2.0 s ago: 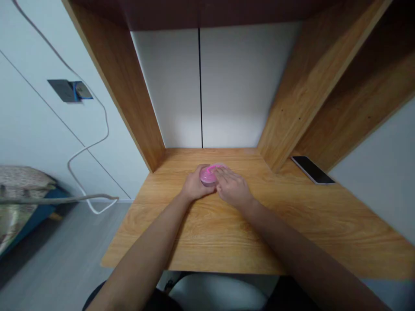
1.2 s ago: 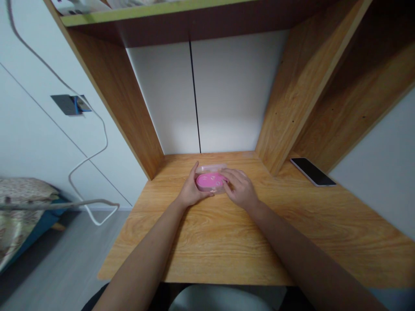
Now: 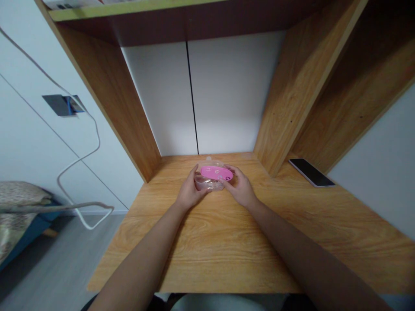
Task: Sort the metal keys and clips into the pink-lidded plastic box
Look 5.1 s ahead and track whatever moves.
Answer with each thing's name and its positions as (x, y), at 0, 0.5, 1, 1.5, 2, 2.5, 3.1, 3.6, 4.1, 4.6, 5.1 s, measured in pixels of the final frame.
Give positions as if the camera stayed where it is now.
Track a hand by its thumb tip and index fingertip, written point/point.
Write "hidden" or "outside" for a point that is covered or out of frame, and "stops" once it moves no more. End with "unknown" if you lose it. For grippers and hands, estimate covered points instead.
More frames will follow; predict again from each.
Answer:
pink oval tray: (217, 173) (216, 172) (209, 182) (194, 178) (178, 183) (181, 183) (181, 184) (180, 183) (172, 178) (168, 178) (165, 180)
small black ring: (228, 179) (227, 178) (220, 186) (202, 182) (185, 187) (190, 183) stops
left hand: (211, 190)/(198, 165) (210, 189)/(196, 164) (201, 179)/(203, 171) (181, 169)/(186, 171) (171, 177)/(173, 176) (171, 180)/(176, 176) (183, 191)/(182, 179) (176, 187)/(182, 179) (169, 180)/(169, 172) (163, 180)/(159, 177) (185, 183)/(187, 175)
right hand: (221, 180)/(225, 166) (222, 180)/(224, 167) (213, 192)/(213, 174) (212, 194)/(212, 174) (215, 188)/(215, 170) (218, 185)/(217, 170) (219, 185)/(216, 172) (219, 186)/(215, 174) (220, 183)/(218, 171) (220, 183)/(217, 181) (218, 186)/(213, 184)

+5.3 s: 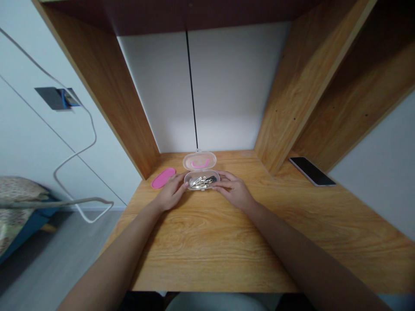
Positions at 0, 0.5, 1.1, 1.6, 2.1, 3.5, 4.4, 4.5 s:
clear plastic box with hinged lid: (202, 176) (202, 178) (202, 178) (200, 177) (198, 173) (211, 168) (214, 171) (214, 171)
black snap hair clips: (212, 180) (211, 181) (208, 189) (206, 196) stops
left hand: (188, 184)/(191, 174) (188, 185)/(191, 175) (189, 189)/(192, 176) (188, 186)/(191, 175) (184, 182)/(187, 169) (186, 179)/(186, 168) (190, 190)/(194, 182) (190, 190)/(194, 182)
right hand: (216, 187)/(210, 185) (216, 190)/(215, 168) (219, 185)/(213, 172) (219, 185)/(212, 173) (219, 186)/(212, 175) (219, 181)/(222, 161) (223, 180)/(224, 163) (223, 180)/(225, 162)

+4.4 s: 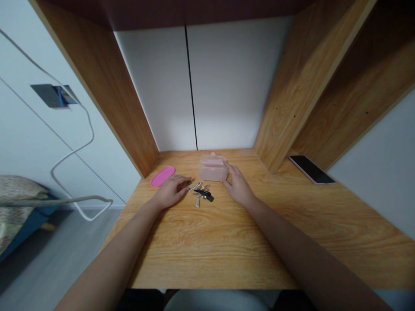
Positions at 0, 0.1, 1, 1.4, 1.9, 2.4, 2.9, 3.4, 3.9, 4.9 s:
black snap hair clips: (205, 194) (205, 194) (205, 194) (205, 194) (205, 194) (207, 194) (207, 194) (203, 190) (198, 178) (207, 185)
left hand: (189, 188)/(193, 180) (190, 188)/(194, 180) (192, 189)/(197, 187) (191, 188)/(195, 189) (193, 194)/(193, 194) (193, 193)/(196, 190) (194, 196)/(197, 195) (196, 193)/(198, 193) (190, 182)/(190, 184) (199, 194)/(200, 192)
right hand: (223, 179)/(224, 161) (223, 179)/(224, 160) (227, 178)/(220, 160) (222, 180)/(212, 169) (209, 200)/(202, 195) (211, 198)/(204, 195) (210, 198)/(204, 194) (210, 193)/(205, 191) (216, 183)/(208, 179) (211, 187)/(210, 184)

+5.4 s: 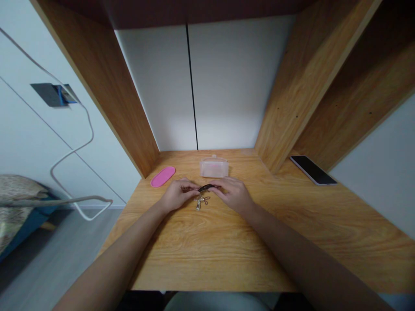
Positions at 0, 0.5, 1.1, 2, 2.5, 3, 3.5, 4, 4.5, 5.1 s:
black snap hair clips: (207, 187) (205, 180) (205, 184) (204, 181) (191, 168) (189, 167) (191, 168) (196, 170) (206, 175) (206, 175)
left hand: (200, 193)/(202, 190) (198, 186)/(197, 182) (199, 187)/(198, 185) (199, 188)/(196, 184) (189, 177)/(185, 173) (187, 175)/(183, 172) (187, 174)/(185, 171) (190, 176)/(189, 173) (190, 175)/(189, 170) (191, 184)/(193, 169)
right hand: (211, 189)/(208, 185) (214, 184)/(213, 180) (213, 187)/(211, 180) (212, 187)/(210, 177) (223, 177)/(227, 157) (224, 178)/(223, 161) (224, 180)/(217, 174) (222, 181)/(215, 177) (222, 183)/(215, 177) (222, 182)/(214, 173)

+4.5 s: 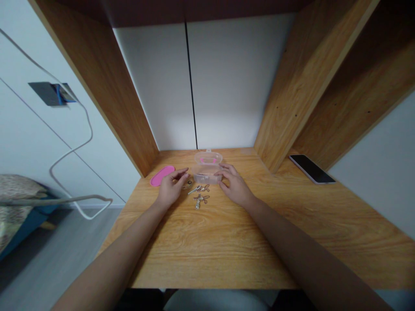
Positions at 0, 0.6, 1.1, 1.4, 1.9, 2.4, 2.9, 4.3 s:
left hand: (189, 174)/(188, 169) (190, 183)/(192, 168) (193, 186)/(197, 172) (193, 186)/(197, 171) (191, 185)/(193, 167) (192, 186)/(196, 172) (187, 182)/(188, 174) (195, 196)/(196, 192)
right hand: (221, 182)/(215, 176) (221, 181)/(213, 172) (221, 178)/(215, 172) (222, 175)/(219, 174) (224, 174)/(221, 173) (221, 177)/(217, 175) (221, 177)/(216, 170) (205, 203)/(200, 196)

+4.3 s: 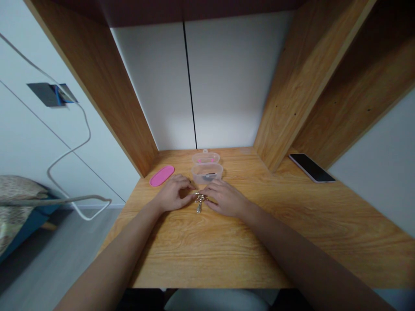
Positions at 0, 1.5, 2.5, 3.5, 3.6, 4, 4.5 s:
bunch of gold metal hair clips: (200, 197) (200, 190) (203, 184) (202, 188) stops
left hand: (195, 196)/(195, 192) (200, 193)/(204, 190) (198, 188)/(196, 183) (202, 196)/(199, 191) (202, 197)/(200, 193) (203, 198)/(199, 196) (202, 197)/(197, 195)
right hand: (204, 203)/(199, 196) (208, 190)/(202, 182) (211, 183)/(211, 179) (209, 185)/(209, 183) (209, 185)/(208, 183) (208, 185)/(207, 184) (206, 190)/(205, 185)

